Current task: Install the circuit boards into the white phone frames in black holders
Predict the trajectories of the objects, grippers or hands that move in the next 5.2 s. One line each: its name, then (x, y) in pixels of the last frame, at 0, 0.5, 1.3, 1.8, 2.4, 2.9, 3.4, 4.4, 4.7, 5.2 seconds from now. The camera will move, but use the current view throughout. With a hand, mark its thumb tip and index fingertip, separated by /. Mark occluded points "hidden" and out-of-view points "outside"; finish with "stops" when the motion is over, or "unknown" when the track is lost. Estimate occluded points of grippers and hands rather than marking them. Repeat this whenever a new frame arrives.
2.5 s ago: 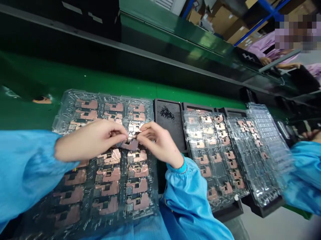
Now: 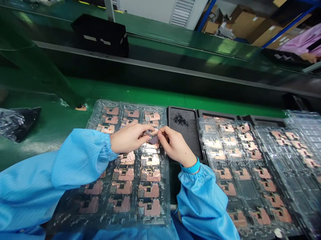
copper-shielded circuit board: (152, 137) (151, 138) (151, 139) (150, 141) (151, 136) (149, 140) (149, 142) (149, 146) (149, 149) (150, 143)
left hand: (149, 136)/(156, 131) (149, 137)/(155, 131) (150, 138)/(153, 132) (150, 141)/(153, 135) (151, 137)/(154, 132) (145, 140)/(151, 135) (145, 142)/(151, 135) (139, 143)/(145, 142) (135, 146)/(146, 146) (147, 142)/(149, 143)
right hand: (158, 134)/(156, 136) (158, 134)/(156, 138) (157, 134)/(155, 137) (158, 139)/(157, 140) (159, 131)/(158, 136) (155, 136)/(156, 139) (156, 137)/(155, 141) (156, 148)/(155, 146) (152, 154)/(154, 153) (155, 143)/(156, 143)

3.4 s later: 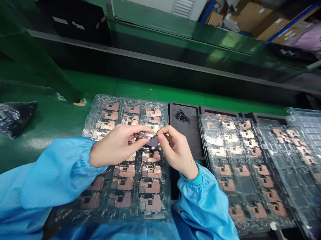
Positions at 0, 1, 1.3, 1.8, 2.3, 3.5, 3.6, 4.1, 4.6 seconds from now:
copper-shielded circuit board: (151, 139) (151, 144) (151, 147) (151, 141) (154, 128) stops
copper-shielded circuit board: (151, 157) (151, 157) (151, 157) (151, 157) (151, 157) (151, 157) (151, 157) (152, 157) (144, 147)
left hand: (148, 140)/(153, 132) (141, 141)/(148, 140) (137, 143)/(149, 143) (149, 139)/(150, 140) (151, 125)/(151, 127) (150, 137)/(151, 137) (151, 137)/(151, 138) (151, 160)/(148, 158) (141, 148)/(143, 146)
right hand: (158, 135)/(157, 138) (159, 146)/(158, 143) (155, 152)/(157, 151) (157, 140)/(159, 140) (192, 125)/(187, 124) (168, 135)/(168, 132) (167, 136)/(168, 134) (165, 145)/(164, 143) (155, 141)/(156, 142)

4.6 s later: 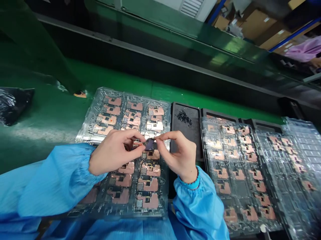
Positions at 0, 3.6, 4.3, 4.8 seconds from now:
copper-shielded circuit board: (147, 145) (137, 144) stops
left hand: (144, 146)/(145, 144) (138, 130)/(139, 134) (136, 131)/(139, 136) (137, 134)/(140, 139)
right hand: (159, 140)/(160, 140) (138, 149)/(142, 159) (133, 150)/(136, 155) (134, 153)/(136, 158)

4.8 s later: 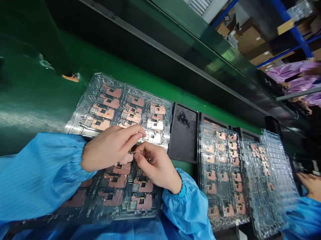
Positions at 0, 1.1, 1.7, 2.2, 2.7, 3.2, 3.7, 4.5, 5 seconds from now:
copper-shielded circuit board: (137, 146) (145, 151) (150, 150) (151, 153) stops
copper-shielded circuit board: hidden (150, 171) (150, 171) (151, 171) (146, 150) (143, 148) (143, 146) (144, 149) (145, 150)
left hand: (141, 133)/(142, 138) (150, 147)/(145, 148) (151, 148)/(143, 147) (145, 172)/(143, 169) (144, 145)/(150, 137) (140, 143)/(149, 134) (141, 143)/(150, 134) (141, 145)/(152, 136) (142, 143)/(151, 134)
right hand: (135, 154)/(137, 159) (172, 140)/(171, 141) (190, 128)/(187, 127) (180, 138)/(178, 142) (155, 145)/(154, 149) (151, 144)/(152, 147) (151, 144)/(151, 145) (151, 147)/(151, 149) (155, 147)/(152, 150)

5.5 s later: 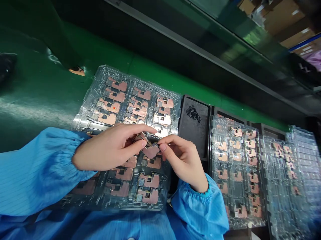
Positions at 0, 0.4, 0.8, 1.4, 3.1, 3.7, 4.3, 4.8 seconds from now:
copper-shielded circuit board: (149, 147) (147, 148) (148, 149) (155, 163) hidden hidden hidden hidden
copper-shielded circuit board: (149, 180) (149, 180) (149, 180) (150, 180) (145, 138) (144, 140) (144, 142) (144, 144)
left hand: (147, 141)/(156, 131) (145, 142)/(157, 134) (146, 142)/(157, 134) (139, 182)/(144, 176) (150, 132)/(154, 125) (148, 134)/(150, 139) (147, 135)/(154, 137) (151, 136)/(157, 133)
right hand: (159, 145)/(158, 147) (156, 147)/(156, 151) (161, 146)/(157, 151) (165, 158)/(164, 164) (170, 134)/(168, 140) (153, 140)/(155, 144) stops

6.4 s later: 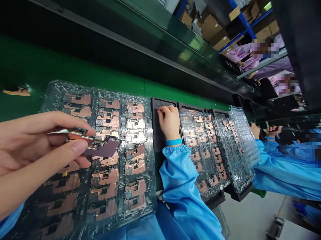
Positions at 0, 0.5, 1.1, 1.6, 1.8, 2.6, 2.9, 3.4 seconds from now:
copper-shielded circuit board: (109, 181) (100, 141) (104, 144) (105, 145) (105, 145) (100, 142) (100, 145) (137, 167)
right hand: (160, 111)/(158, 111) (160, 112)/(157, 114) (117, 160)/(120, 149) (112, 160)/(124, 148) (110, 160)/(124, 148) (112, 151)/(127, 147) (109, 154)/(130, 148) (148, 168)/(150, 156)

